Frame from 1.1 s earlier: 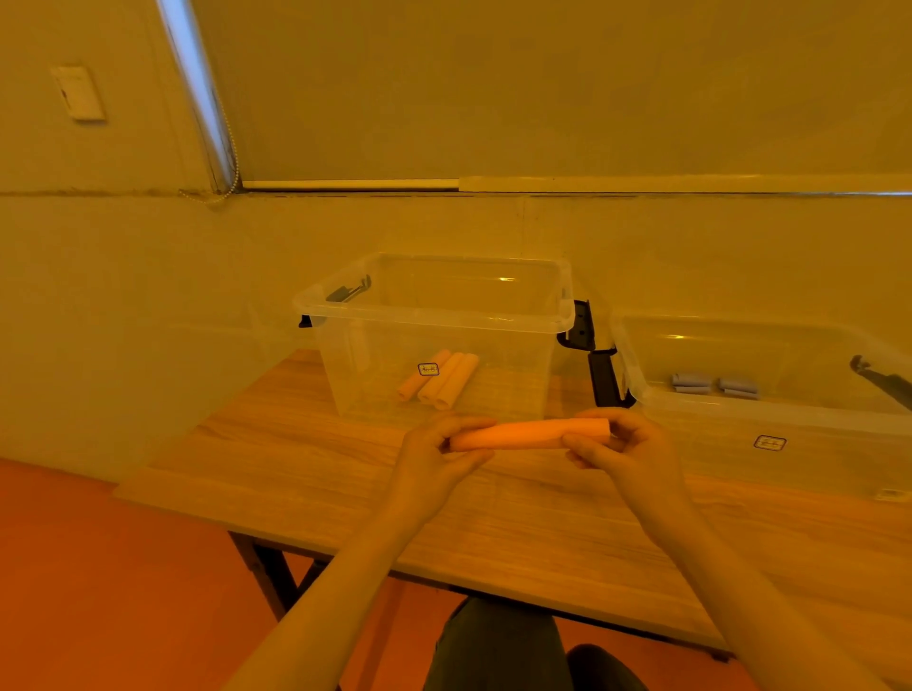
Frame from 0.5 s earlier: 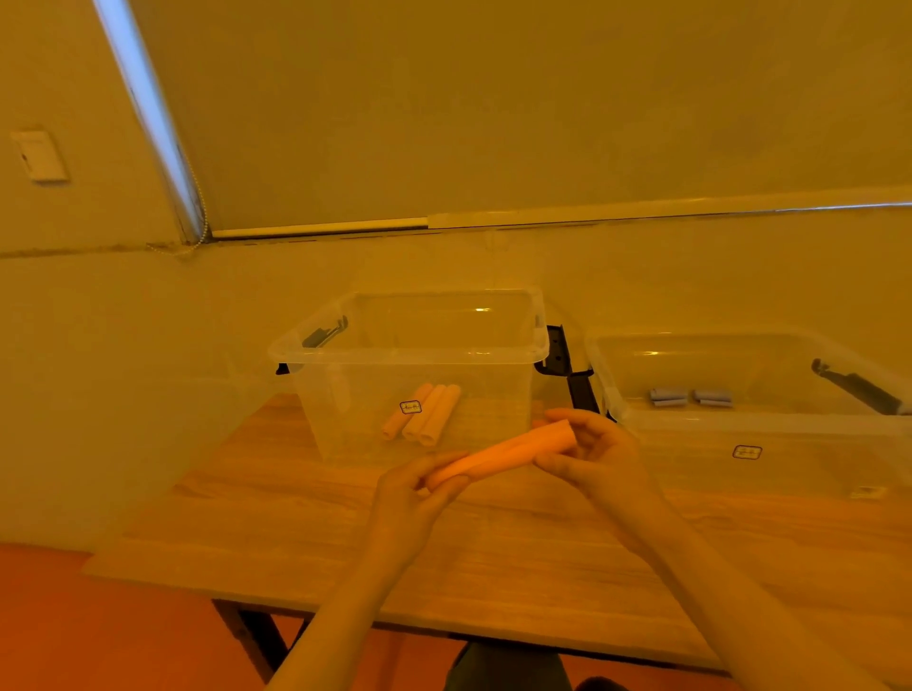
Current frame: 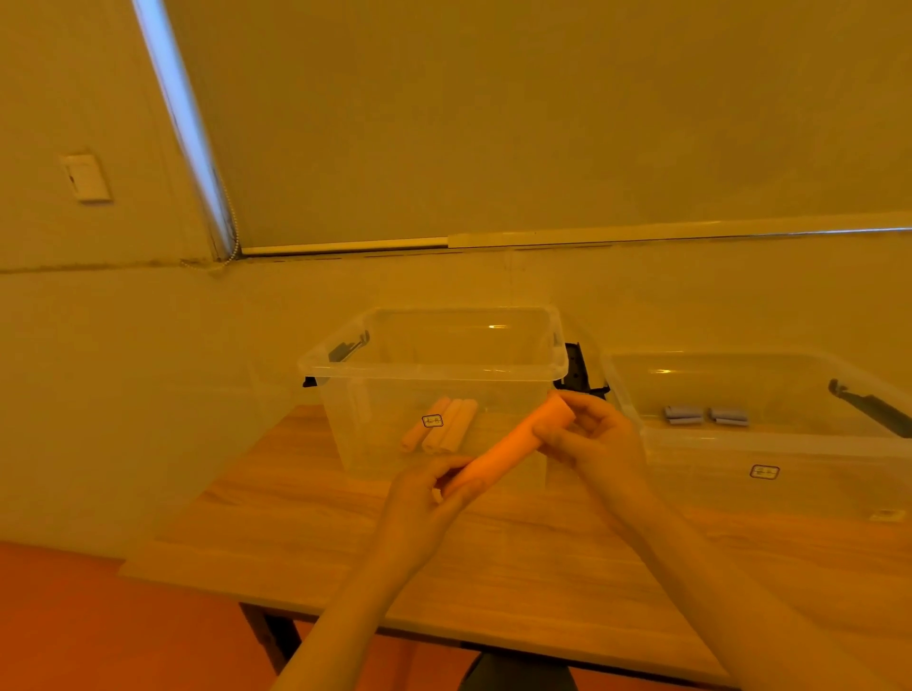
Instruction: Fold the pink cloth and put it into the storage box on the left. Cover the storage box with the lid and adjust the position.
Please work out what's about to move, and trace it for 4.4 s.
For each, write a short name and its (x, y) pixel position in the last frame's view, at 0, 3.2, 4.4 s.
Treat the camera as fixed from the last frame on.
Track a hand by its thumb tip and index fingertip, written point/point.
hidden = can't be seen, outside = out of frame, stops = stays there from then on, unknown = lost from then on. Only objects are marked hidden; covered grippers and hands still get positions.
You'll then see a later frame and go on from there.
rolled pink cloth: (509, 449) (441, 416) (441, 416)
left hand: (483, 478)/(483, 453) (427, 366)/(431, 352) (571, 305)/(553, 255)
right hand: (538, 431)/(550, 392) (449, 377)/(456, 371) (649, 304)/(666, 262)

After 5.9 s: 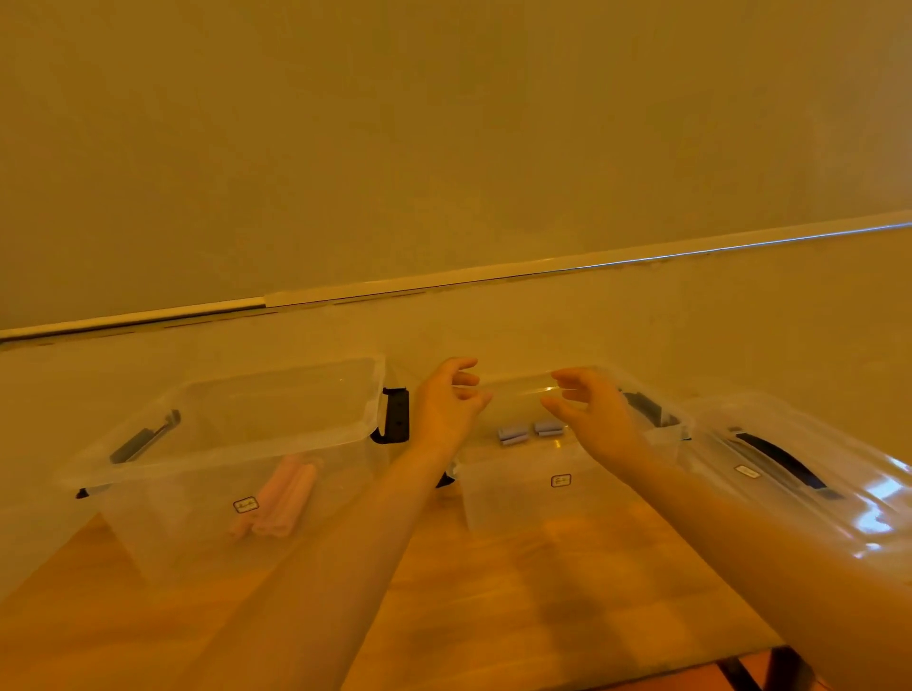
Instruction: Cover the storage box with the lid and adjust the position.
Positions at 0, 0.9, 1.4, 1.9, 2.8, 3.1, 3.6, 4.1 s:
clear lid with black handle: (781, 462) (781, 462) (781, 462) (781, 462) (781, 462) (781, 462) (777, 460) (814, 461)
left hand: (488, 387)/(473, 356) (591, 240)/(576, 223) (665, 238)/(648, 222) (700, 274)/(691, 258) (721, 340)/(718, 325) (719, 369)/(716, 354) (712, 394)/(710, 381) (714, 397)/(709, 385)
right hand: (546, 393)/(554, 368) (616, 244)/(618, 231) (731, 235)/(727, 222) (783, 283)/(787, 271) (839, 381)/(840, 366) (838, 419)/(840, 408) (821, 432)/(821, 431) (865, 427)/(862, 426)

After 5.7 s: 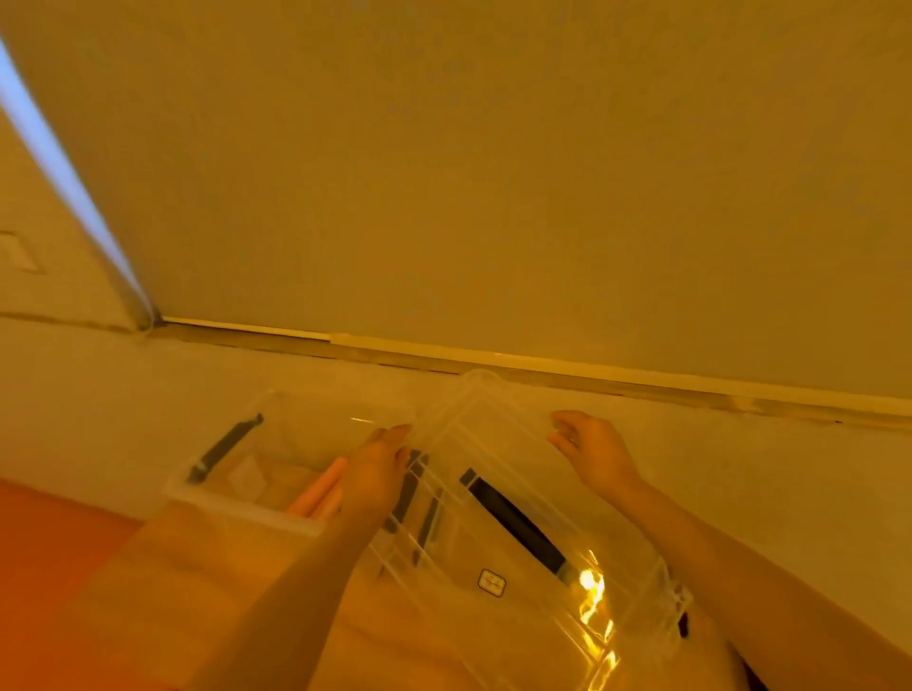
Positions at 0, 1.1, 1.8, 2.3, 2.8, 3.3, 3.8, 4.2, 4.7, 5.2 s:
clear lid with black handle: (517, 524) (266, 458) (292, 444) (293, 444) (295, 444) (295, 447) (297, 451) (292, 447) stops
left hand: (404, 444)/(408, 423) (179, 441)/(186, 429) (206, 436)/(214, 439) (209, 444)/(217, 444) (215, 442)/(220, 441) (213, 446)/(217, 446) (214, 449)/(216, 450) (210, 442)/(211, 442) stops
right hand: (553, 431)/(556, 411) (359, 422)/(393, 409) (380, 447)/(393, 440) (381, 443)/(400, 426) (382, 441)/(399, 424) (380, 446)/(397, 432) (379, 449)/(396, 435) (380, 448)/(395, 436) (383, 449)/(398, 439) (382, 443)/(399, 430)

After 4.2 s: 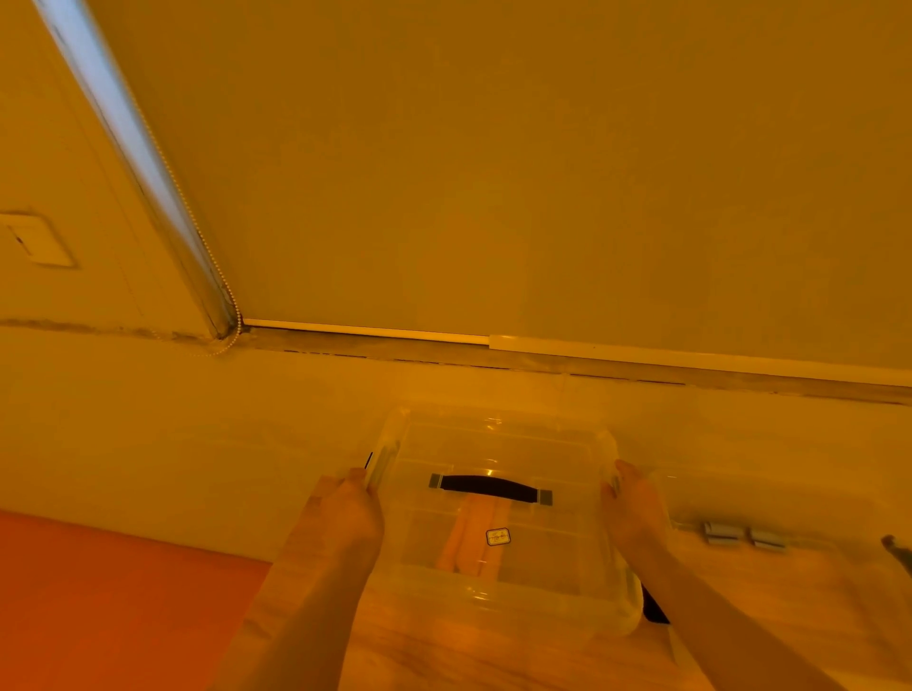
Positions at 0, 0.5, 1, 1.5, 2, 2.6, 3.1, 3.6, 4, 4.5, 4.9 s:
clear lid with black handle: (490, 487) (495, 488) (489, 482) (489, 483) (489, 482) (539, 492) (747, 544) (900, 588) (831, 565) (809, 558) (811, 561)
left hand: (369, 485)/(365, 483) (370, 485)/(369, 487) (367, 481)/(367, 485) (361, 483)/(363, 489) (367, 483)/(367, 489) (412, 499)/(400, 487) (599, 556)/(572, 530) (746, 565)/(777, 576) (697, 563)/(672, 528) (683, 560)/(662, 525) (686, 562)/(681, 555)
right hand: (608, 483)/(613, 464) (610, 484)/(615, 467) (603, 474)/(612, 455) (603, 472)/(610, 453) (603, 473)/(607, 457) (661, 479)/(664, 450) (885, 524)/(884, 486) outside outside outside outside

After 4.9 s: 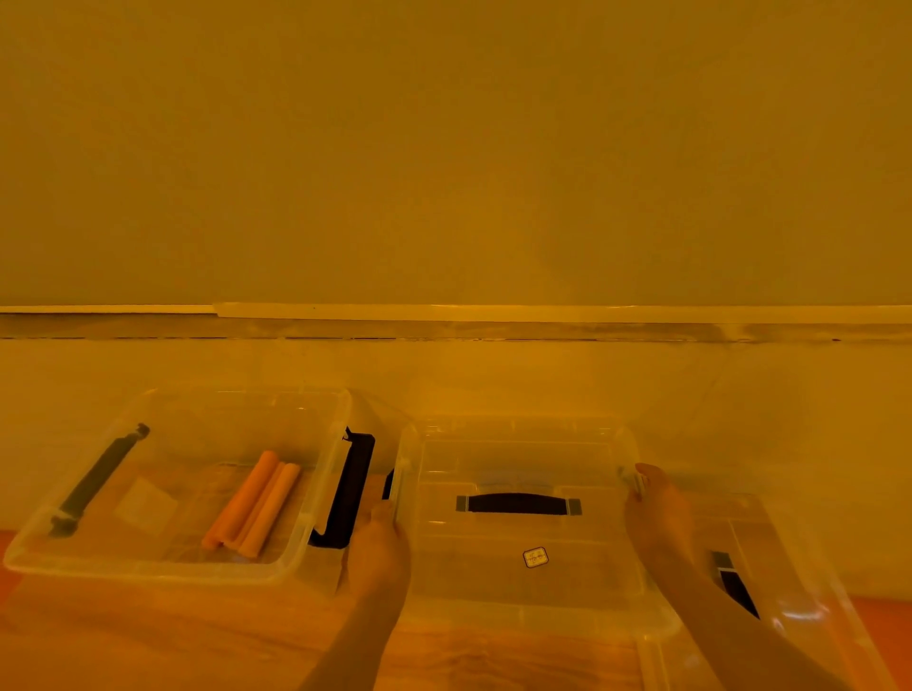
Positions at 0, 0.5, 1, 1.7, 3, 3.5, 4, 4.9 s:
clear lid with black handle: (519, 503) (517, 503) (521, 514) (521, 522) (524, 531) stops
left hand: (392, 517)/(397, 510) (389, 516)/(401, 525) (389, 526)/(405, 529) (388, 535)/(407, 526) (393, 550)/(413, 540) unknown
right hand: (632, 486)/(631, 472) (631, 483)/(626, 480) (632, 499)/(635, 486) (629, 527)/(666, 537) (637, 521)/(645, 530) unknown

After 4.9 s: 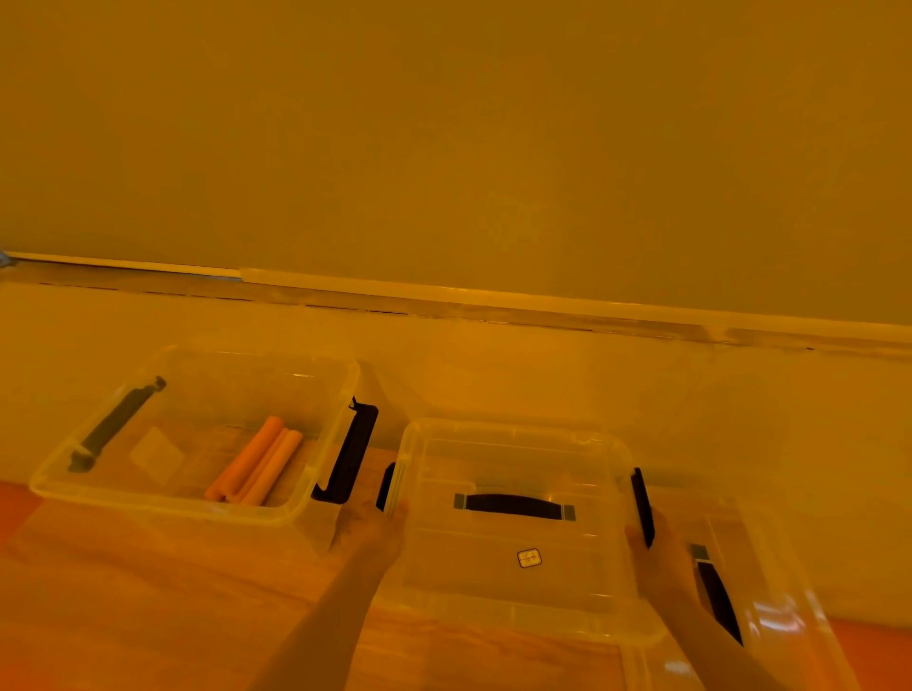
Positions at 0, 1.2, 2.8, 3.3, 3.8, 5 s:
clear lid with black handle: (513, 506) (514, 502) (522, 512) (527, 515) stops
clear lid with black handle: (718, 598) (718, 598) (718, 598) (718, 598) (719, 609) (833, 526)
left hand: (405, 495)/(382, 511) (402, 476)/(392, 469) (440, 463)/(427, 436) unknown
right hand: (628, 527)/(629, 513) (585, 521)/(598, 485) (643, 548)/(659, 518) unknown

